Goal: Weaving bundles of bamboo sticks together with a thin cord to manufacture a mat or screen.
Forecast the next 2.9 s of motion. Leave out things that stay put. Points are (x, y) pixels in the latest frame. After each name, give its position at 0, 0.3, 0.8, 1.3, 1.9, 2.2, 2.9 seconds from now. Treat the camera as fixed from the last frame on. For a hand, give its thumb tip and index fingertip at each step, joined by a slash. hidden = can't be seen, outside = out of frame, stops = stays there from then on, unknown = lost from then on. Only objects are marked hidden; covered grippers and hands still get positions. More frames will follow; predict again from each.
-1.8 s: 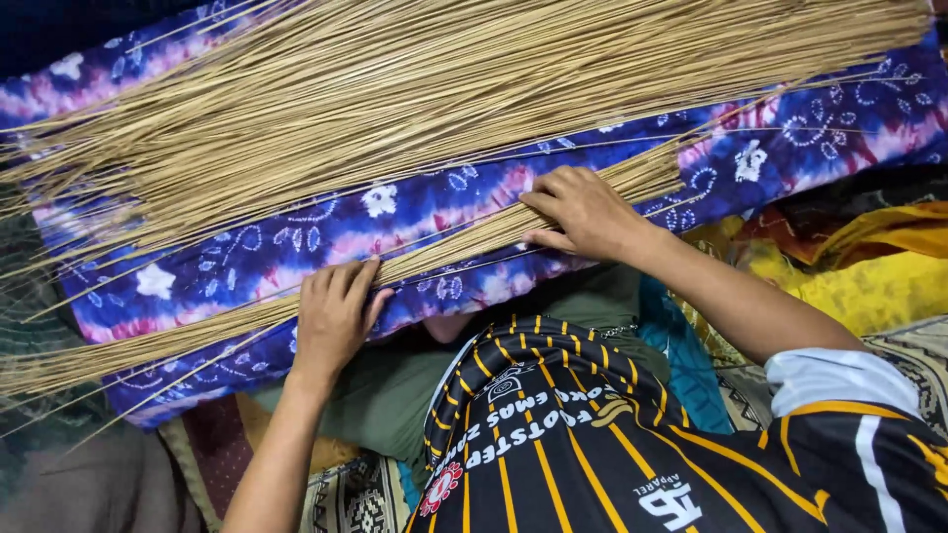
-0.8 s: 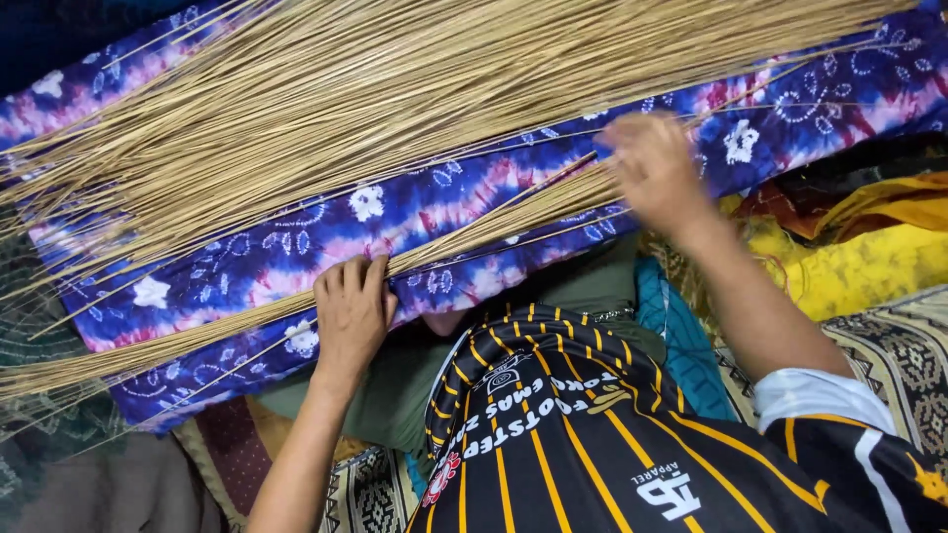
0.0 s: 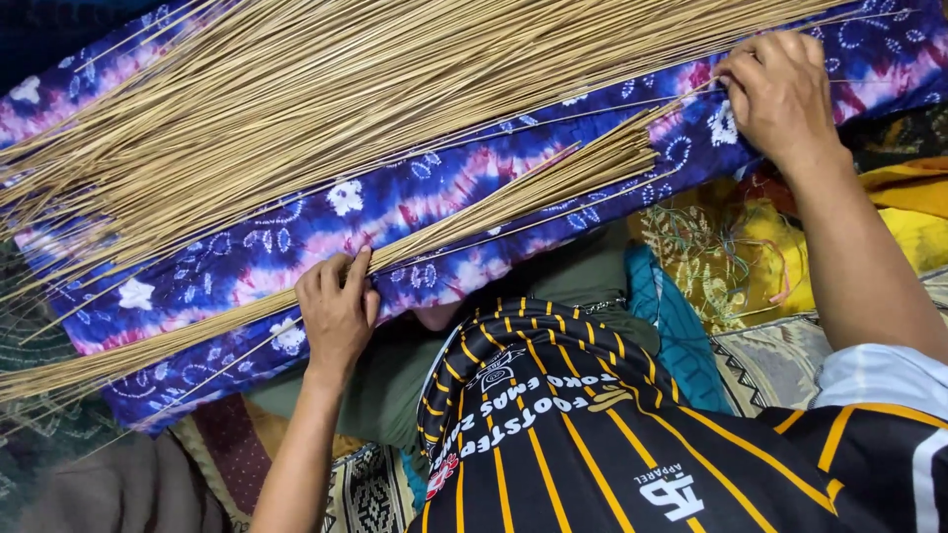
small bundle of bamboo sticks: (341, 275) (344, 277) (342, 276) (335, 276) (338, 280) (344, 277) (363, 273)
right hand: (724, 82)/(725, 66) (654, 128)/(647, 114) (575, 151)/(559, 139) (533, 217)/(516, 183) (546, 219)/(537, 186) (540, 226)/(530, 197) (541, 234)/(530, 204)

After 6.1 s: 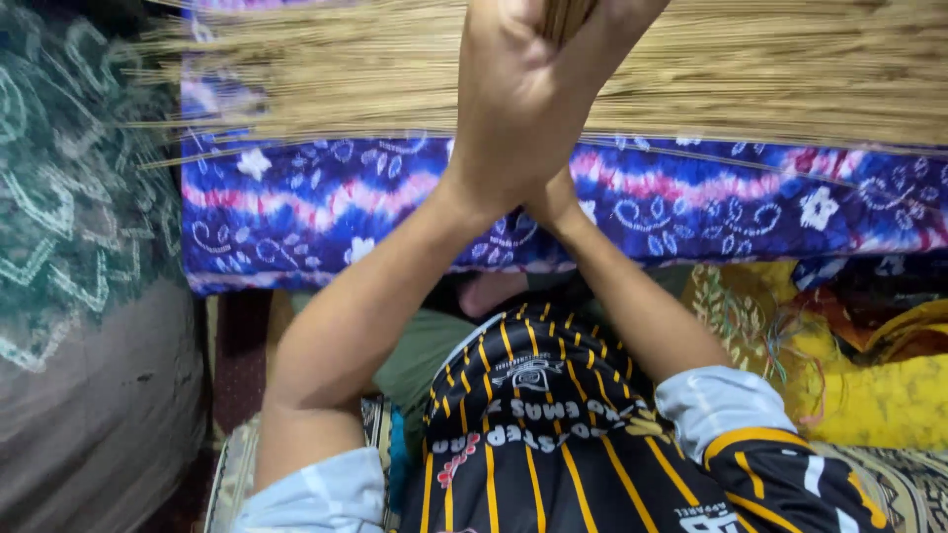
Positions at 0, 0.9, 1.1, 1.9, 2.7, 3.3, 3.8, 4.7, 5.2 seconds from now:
small bundle of bamboo sticks: (560, 18) (537, 40) outside outside outside (430, 106) (451, 235) (432, 248) (427, 252)
left hand: outside/(603, 42) outside outside outside outside/(419, 18) (426, 263)/(441, 230) (461, 228)/(464, 226) (453, 260)/(429, 246) (451, 268)/(420, 256)
right hand: (482, 134)/(517, 167) (490, 149)/(518, 191) (492, 171)/(496, 171) (497, 172)/(524, 202) (512, 160)/(533, 185) (798, 186)/(815, 198) (769, 191)/(793, 216) (721, 251)/(719, 225) (727, 158)/(745, 147)

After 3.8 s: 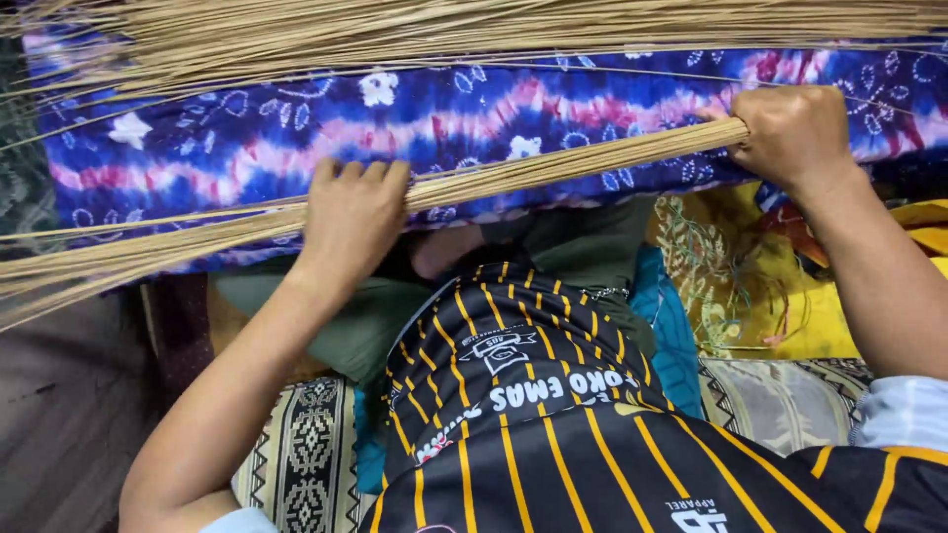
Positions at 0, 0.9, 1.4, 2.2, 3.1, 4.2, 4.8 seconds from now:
small bundle of bamboo sticks: (385, 200) (364, 218) (361, 222) (370, 214) (378, 170) (381, 158) (372, 163)
left hand: (390, 192)/(392, 189) (390, 229)/(361, 215) (392, 238)/(354, 227) (380, 223)/(352, 212) (386, 188)/(342, 178) (386, 174)/(360, 141) (392, 184)/(367, 132)
right hand: (731, 114)/(757, 140) (683, 187)/(679, 158) (685, 79)/(704, 64) (646, 216)/(623, 159) (644, 141)/(645, 129) (596, 152)/(620, 95) (588, 155)/(606, 96)

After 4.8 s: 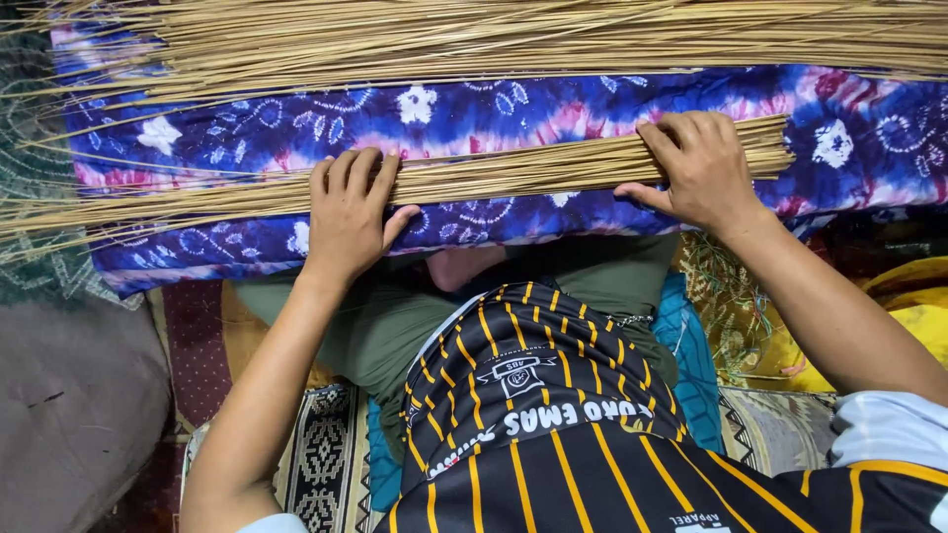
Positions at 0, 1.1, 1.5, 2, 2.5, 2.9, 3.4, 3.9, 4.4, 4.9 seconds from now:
small bundle of bamboo sticks: (400, 184) (402, 184) (394, 181) (387, 181) (374, 185) (378, 187) (370, 195) (374, 197) (379, 194) (371, 198)
single thin bamboo stick: hidden hidden hidden hidden hidden hidden outside (570, 136) hidden hidden
left hand: (420, 206)/(397, 153) (441, 197)/(415, 137) (449, 205)/(423, 151) (444, 206)/(421, 154) (439, 203)/(417, 155) (439, 198)/(417, 154) (425, 190)/(386, 158) (340, 201)/(326, 173) (341, 218)/(355, 201) (397, 224)/(402, 202)
right hand: (619, 185)/(642, 127) outside outside outside outside outside outside (786, 124)/(785, 118) (605, 157)/(605, 148) (442, 203)/(429, 200)

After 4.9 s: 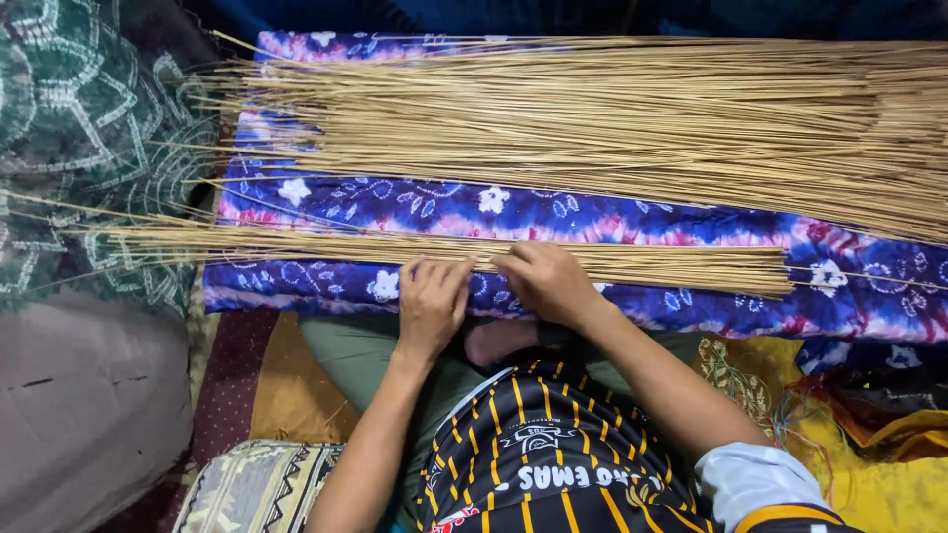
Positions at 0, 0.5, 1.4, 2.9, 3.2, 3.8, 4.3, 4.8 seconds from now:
left hand: (465, 280)/(475, 262) (471, 275)/(476, 260) (478, 265)/(481, 255) (484, 263)/(481, 256) (480, 265)/(479, 260) (485, 264)/(484, 259) (491, 261)/(492, 256) (492, 260)/(491, 254)

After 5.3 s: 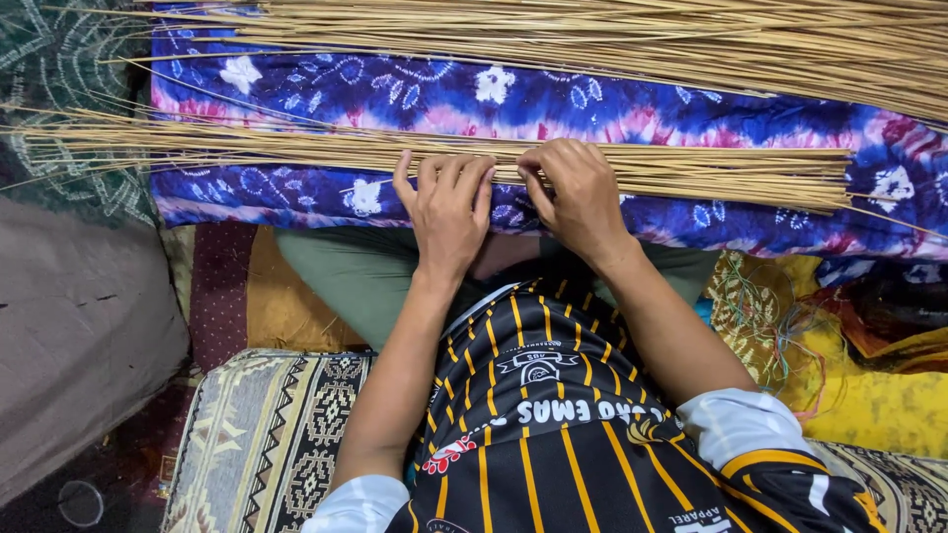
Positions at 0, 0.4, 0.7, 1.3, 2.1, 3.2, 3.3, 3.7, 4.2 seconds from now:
left hand: (491, 171)/(492, 162) (466, 166)/(467, 156) (477, 168)/(483, 156) (471, 163)/(472, 156) (463, 161)/(464, 150) (499, 159)/(501, 151) (489, 156)/(490, 148) (499, 159)/(495, 154) (510, 164)/(507, 158)
right hand: (521, 169)/(522, 164) (540, 162)/(540, 157) (540, 161)/(540, 159) (550, 157)/(556, 160) (562, 158)/(567, 155) (552, 158)/(557, 156) (559, 155)/(563, 153) (556, 159)/(560, 158) (547, 162)/(549, 160)

